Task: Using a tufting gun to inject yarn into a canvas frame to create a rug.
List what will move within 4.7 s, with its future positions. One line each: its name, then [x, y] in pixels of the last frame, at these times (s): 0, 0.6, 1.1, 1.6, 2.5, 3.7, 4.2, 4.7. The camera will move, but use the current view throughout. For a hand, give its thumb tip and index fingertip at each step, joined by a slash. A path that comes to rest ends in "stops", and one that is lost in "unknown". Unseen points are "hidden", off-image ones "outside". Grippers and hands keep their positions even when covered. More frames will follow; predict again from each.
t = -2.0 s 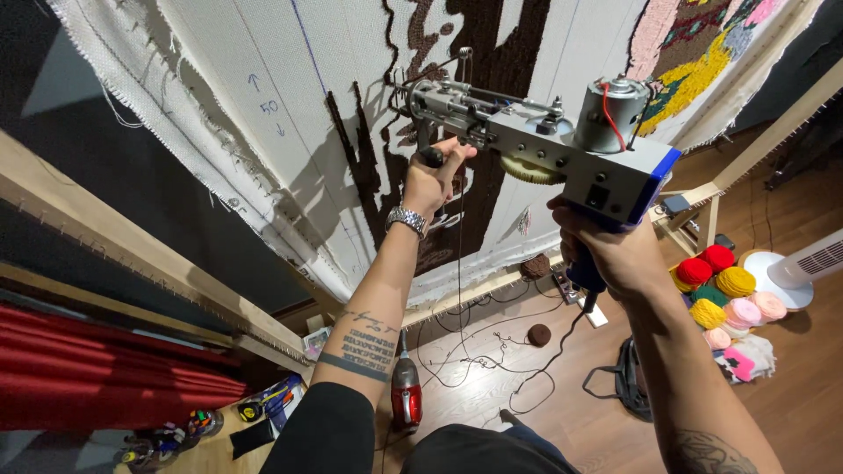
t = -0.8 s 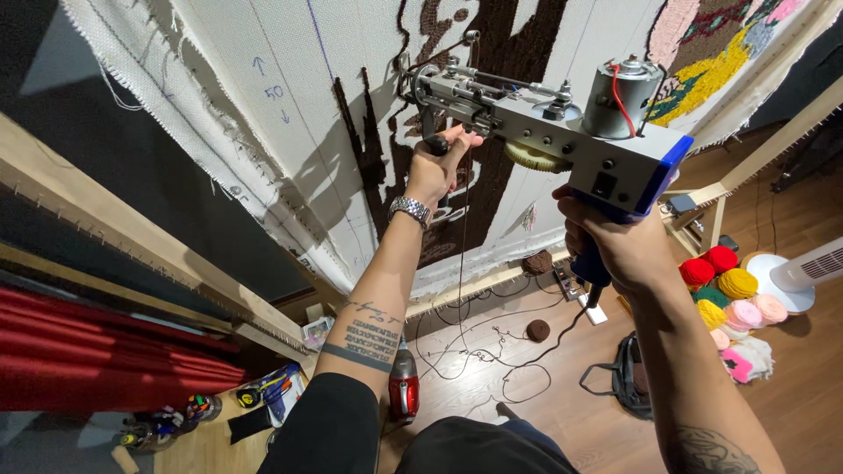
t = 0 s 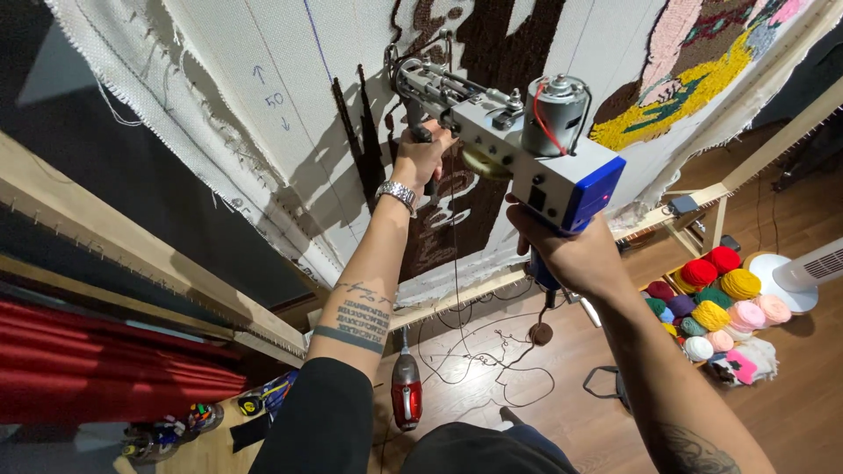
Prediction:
silver and blue tufting gun: [516, 142] [512, 149] [506, 149] [513, 145] [535, 135] [553, 143] stops
left hand: [451, 132]/[450, 139] [449, 137]/[437, 146] [443, 132]/[440, 139] [449, 131]/[434, 159] [454, 134]/[465, 141] [474, 168]/[473, 167] [476, 168]/[471, 172] [482, 167]/[478, 167]
right hand: [514, 213]/[518, 201] [506, 215]/[508, 218] [502, 212]/[510, 226] [507, 208]/[517, 217] [555, 209]/[539, 203] [587, 223]/[556, 212] [578, 219]/[549, 212] [580, 220]/[551, 213]

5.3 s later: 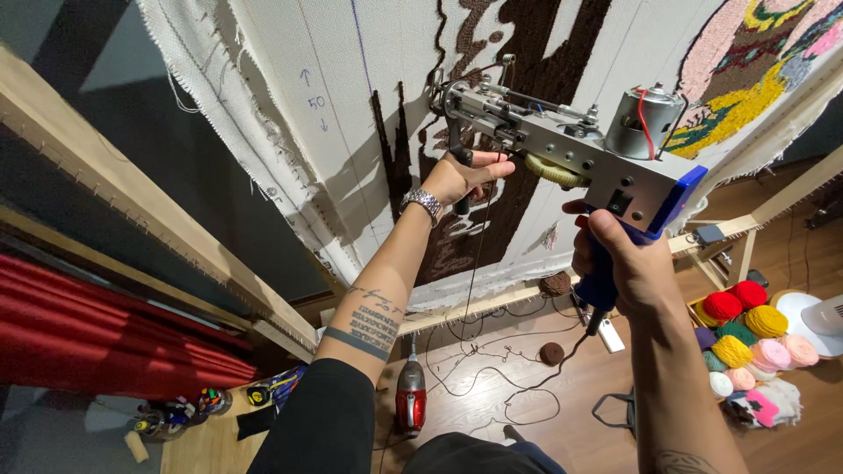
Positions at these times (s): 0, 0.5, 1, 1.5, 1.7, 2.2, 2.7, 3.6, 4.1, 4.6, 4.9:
silver and blue tufting gun: [574, 147] [551, 144] [547, 139] [559, 128] [563, 127] [583, 137] [612, 141] [603, 142] [590, 142] [586, 142] [581, 136]
left hand: [511, 166]/[506, 160] [498, 147]/[487, 144] [494, 139]/[486, 131] [501, 129]/[498, 128] [504, 126]/[496, 121] [512, 141]/[502, 138] [520, 134]/[527, 148] [520, 158]/[523, 162] [512, 164]/[512, 169] stops
right hand: [598, 214]/[574, 211] [541, 210]/[547, 216] [540, 205]/[548, 220] [547, 195]/[556, 209] [551, 197]/[555, 201] [582, 207]/[581, 201] [619, 216]/[605, 203] [618, 214]/[599, 208] [602, 211]/[587, 208] [598, 208]/[584, 206] [590, 202]/[578, 200]

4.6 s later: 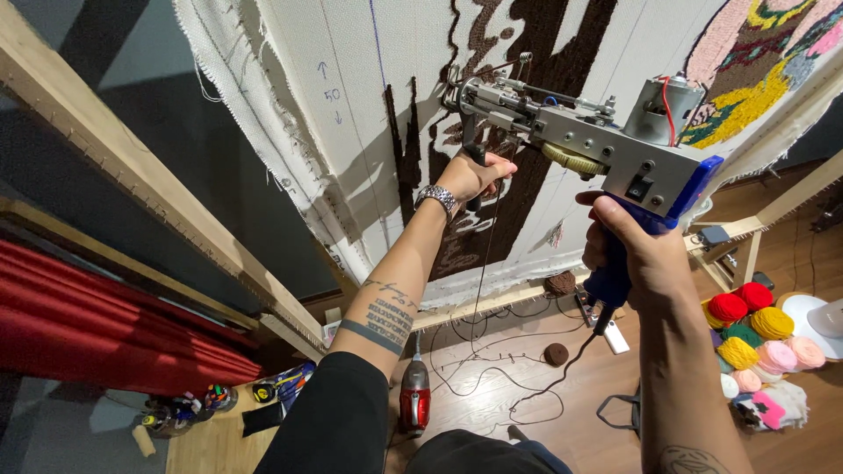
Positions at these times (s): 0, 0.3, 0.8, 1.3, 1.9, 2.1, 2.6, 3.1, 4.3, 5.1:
silver and blue tufting gun: [589, 141] [583, 136] [547, 145] [547, 147] [557, 139] [557, 138] [576, 136] [601, 136] [573, 142] [541, 135]
left hand: [513, 168]/[512, 170] [511, 164]/[510, 167] [499, 143]/[496, 142] [499, 140]/[492, 134] [499, 136]/[494, 130] [499, 137]/[492, 138] [504, 134]/[513, 140] [520, 141]/[525, 145] [509, 154]/[511, 151] [493, 136]/[486, 132]
right hand: [601, 204]/[587, 203] [593, 198]/[581, 197] [538, 209]/[550, 208] [537, 204]/[548, 208] [543, 200]/[548, 209] [544, 195]/[549, 203] [578, 199]/[573, 192] [606, 202]/[595, 194] [576, 207]/[573, 205] [530, 194]/[542, 198]

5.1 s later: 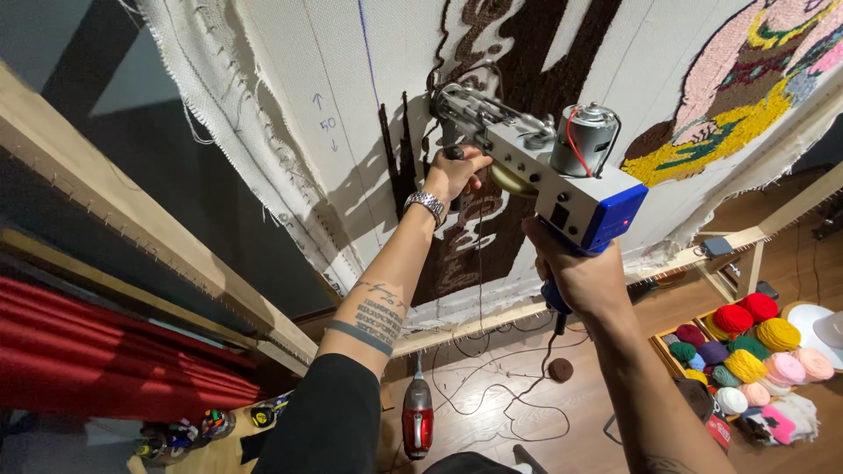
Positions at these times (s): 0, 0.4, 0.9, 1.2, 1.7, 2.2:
silver and blue tufting gun: [540, 161] [553, 156] [559, 152] [560, 156] [578, 153] [622, 151]
left hand: [492, 159]/[486, 155] [496, 154]/[492, 148] [493, 148]/[495, 144] [491, 151]/[485, 161] [497, 154]/[506, 159] [520, 148]/[529, 150]
right hand: [528, 227]/[541, 231] [539, 220]/[551, 229] [546, 216]/[559, 226] [549, 218]/[553, 224] [593, 223]/[581, 210] [639, 226]/[613, 212]

